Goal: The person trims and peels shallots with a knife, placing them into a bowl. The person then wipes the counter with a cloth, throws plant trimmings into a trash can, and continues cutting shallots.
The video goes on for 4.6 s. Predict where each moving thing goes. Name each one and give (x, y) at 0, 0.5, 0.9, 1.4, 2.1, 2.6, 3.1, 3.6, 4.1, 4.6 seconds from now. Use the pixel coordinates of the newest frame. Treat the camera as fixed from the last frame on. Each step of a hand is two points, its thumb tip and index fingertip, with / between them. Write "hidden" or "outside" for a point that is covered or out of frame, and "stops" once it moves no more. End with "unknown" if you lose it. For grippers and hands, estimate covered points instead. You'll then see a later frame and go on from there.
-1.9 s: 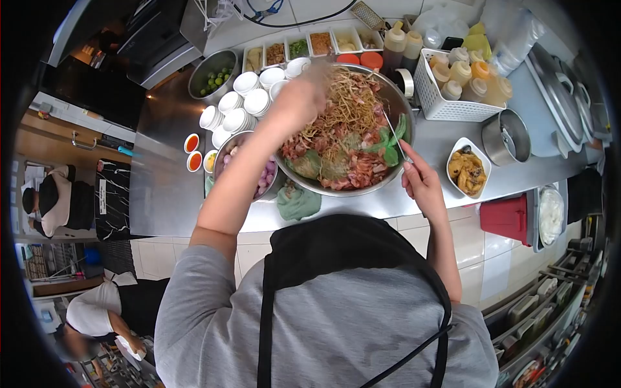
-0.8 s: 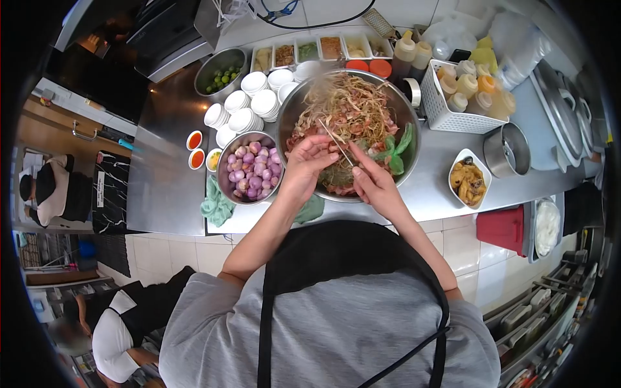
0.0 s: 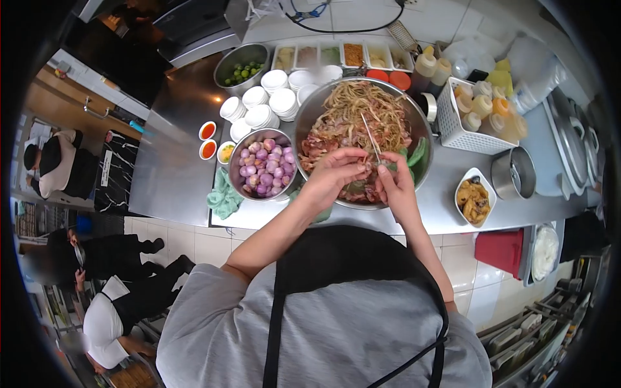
kitchen knife with dark handle: (375, 145) (395, 146) (379, 160) (377, 166) (383, 161) (402, 152) (390, 165) (385, 157) (396, 153) (377, 165)
small purple shallot: (369, 161) (367, 159) (372, 164) (369, 164) (381, 169) (409, 175) (386, 160) (378, 161) (373, 165) (370, 162)
left hand: (362, 171)/(365, 155) (359, 161)/(367, 150) (367, 167)/(373, 155) (365, 169)/(368, 155) (376, 179)/(376, 159) (371, 152)/(377, 126) (384, 172)/(381, 151) (377, 170)/(378, 152) (364, 167)/(372, 152) (367, 167)/(372, 152)
right hand: (380, 169)/(382, 159) (400, 172)/(401, 148) (391, 187)/(384, 164) (388, 190)/(385, 164) (390, 183)/(391, 176) (406, 179)/(407, 165) (394, 182)/(396, 163) (394, 183)/(389, 164) (401, 177)/(398, 157) (391, 184)/(381, 162)

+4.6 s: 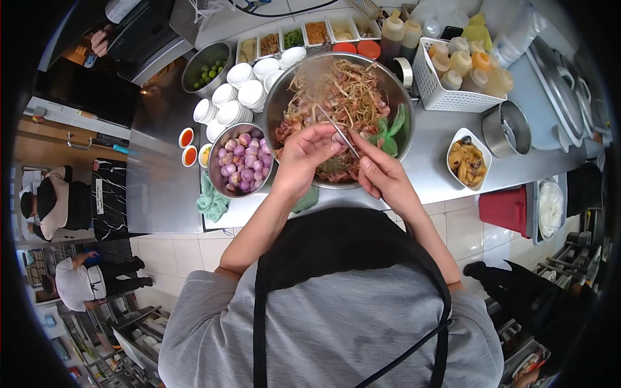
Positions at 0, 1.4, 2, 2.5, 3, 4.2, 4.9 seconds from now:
kitchen knife with dark handle: (346, 141) (362, 145) (349, 147) (357, 138) (361, 136) stops
left hand: (336, 145)/(339, 128) (335, 142)/(343, 129) (340, 146)/(342, 129) (340, 146)/(342, 128) (343, 146)/(344, 129) (346, 154)/(348, 133) (339, 143)/(347, 128)

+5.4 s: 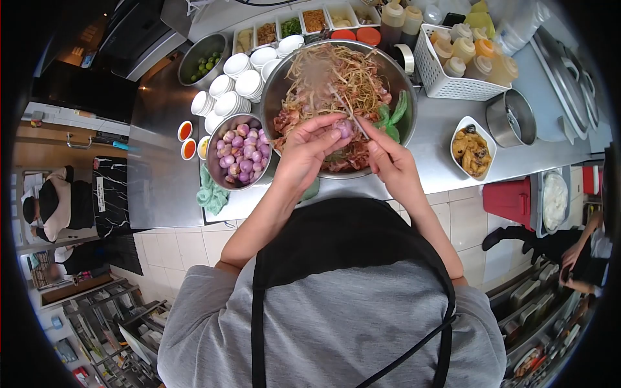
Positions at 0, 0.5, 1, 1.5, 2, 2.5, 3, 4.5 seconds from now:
kitchen knife with dark handle: (358, 125) (353, 135) (362, 123) (355, 129) (373, 116) (372, 108) (391, 100) (421, 114)
small purple shallot: (343, 129) (342, 128) (344, 129) (342, 130) (341, 130) (279, 124) hidden hidden
bunch of shallots with dried stalks: (335, 83) (335, 83) (335, 83) (335, 83) (335, 83) (335, 83) (335, 83) outside
left hand: (335, 132)/(341, 115) (329, 127)/(337, 117) (332, 129)/(340, 120) (332, 129)/(338, 121) (334, 132)/(339, 118) (273, 125)/(278, 110) (334, 124)/(342, 74) outside
right hand: (370, 146)/(361, 124) (364, 148)/(356, 123) (377, 144)/(369, 118) (366, 151)/(358, 130) (381, 137)/(374, 117) (385, 138)/(379, 116) (405, 130)/(399, 108) (431, 144)/(425, 123)

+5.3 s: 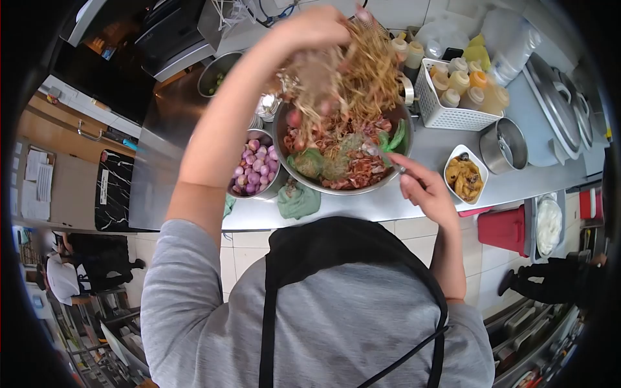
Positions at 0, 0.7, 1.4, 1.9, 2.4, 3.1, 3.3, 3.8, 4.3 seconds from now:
kitchen knife with dark handle: (390, 161) (389, 136) (332, 145) (339, 132) (350, 146) (339, 150) (340, 145) (336, 144) (343, 145)
small purple shallot: hidden hidden (323, 143) (339, 153) (332, 141) (333, 154) (339, 157) (337, 153) (337, 150)
bunch of shallots with dried stalks: (344, 70) (347, 113) (342, 110) stops
left hand: (345, 47)/(342, 40) (318, 138)/(316, 132) (327, 147)/(320, 137) (339, 159)/(335, 146) (320, 145)/(325, 129) (335, 163)/(331, 146) (338, 166)/(333, 147) (336, 160)/(328, 136) (333, 154)/(335, 132)
right hand: (402, 179)/(392, 159) (400, 160)/(393, 139) (344, 159)/(343, 131) (347, 147)/(348, 134) (361, 166)/(357, 140) (353, 174)/(349, 150) (353, 171)/(350, 153) (348, 172)/(344, 152) (355, 165)/(346, 146)

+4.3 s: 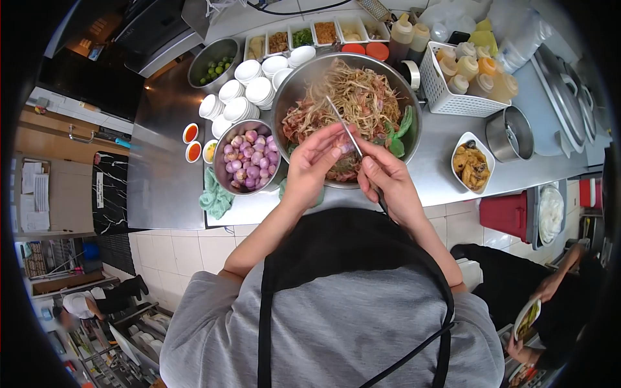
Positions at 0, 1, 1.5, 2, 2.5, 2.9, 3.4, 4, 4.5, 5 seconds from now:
kitchen knife with dark handle: (352, 140) (347, 142) (346, 139) (351, 139) (354, 139) (357, 137) (357, 135) (365, 132) (360, 135) (349, 146)
left hand: (342, 150)/(343, 125) (332, 145)/(332, 124) (340, 150)/(330, 123) (336, 147)/(338, 127) (335, 145)/(340, 127) (335, 143)/(340, 128) (337, 143)/(341, 126) (335, 137)/(343, 123) (330, 140)/(334, 128) (332, 139)/(333, 132)
right hand: (366, 163)/(355, 141) (362, 161)/(353, 134) (360, 164)/(352, 135) (366, 160)/(355, 135) (369, 157)/(354, 137) (369, 159)/(358, 136) (369, 160)/(358, 137) (374, 153)/(363, 133) (369, 161)/(362, 135) (364, 163)/(354, 136)

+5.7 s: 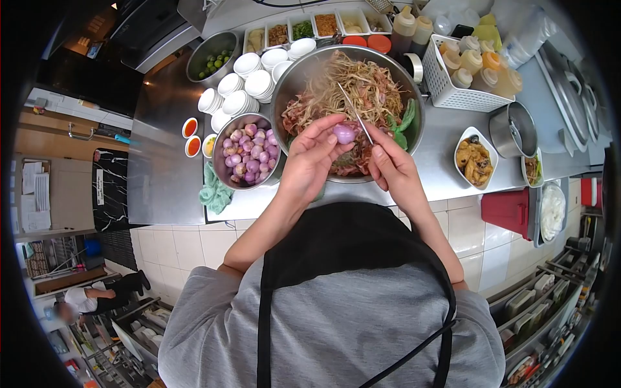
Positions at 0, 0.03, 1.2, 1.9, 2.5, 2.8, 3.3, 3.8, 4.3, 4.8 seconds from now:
kitchen knife with dark handle: (364, 128) (364, 128) (363, 137) (372, 132) (354, 143) (354, 143) (358, 142) (381, 121) (389, 120) (412, 123)
small purple shallot: (343, 134) (344, 134) (347, 135) (341, 131) (340, 132) (340, 133) (342, 133) (258, 130) hidden hidden
bunch of shallots with dried stalks: (347, 92) (347, 92) (347, 92) (347, 92) (347, 92) (347, 92) (347, 92) (347, 92) (350, 93) (337, 77)
left hand: (334, 135)/(341, 117) (335, 135)/(342, 116) (343, 145)/(345, 123) (335, 136)/(340, 118) (336, 136)/(337, 124) (338, 136)/(335, 124) (335, 139)/(339, 121) (259, 140)/(259, 119) (348, 101)/(362, 81) (317, 50)/(325, 34)
right hand: (374, 151)/(364, 130) (374, 152)/(364, 130) (373, 162)/(363, 138) (378, 154)/(372, 130) (367, 161)/(358, 136) (368, 161)/(359, 136) (369, 161)/(361, 134) (394, 149)/(386, 127) (403, 152)/(395, 128) (422, 152)/(416, 128)

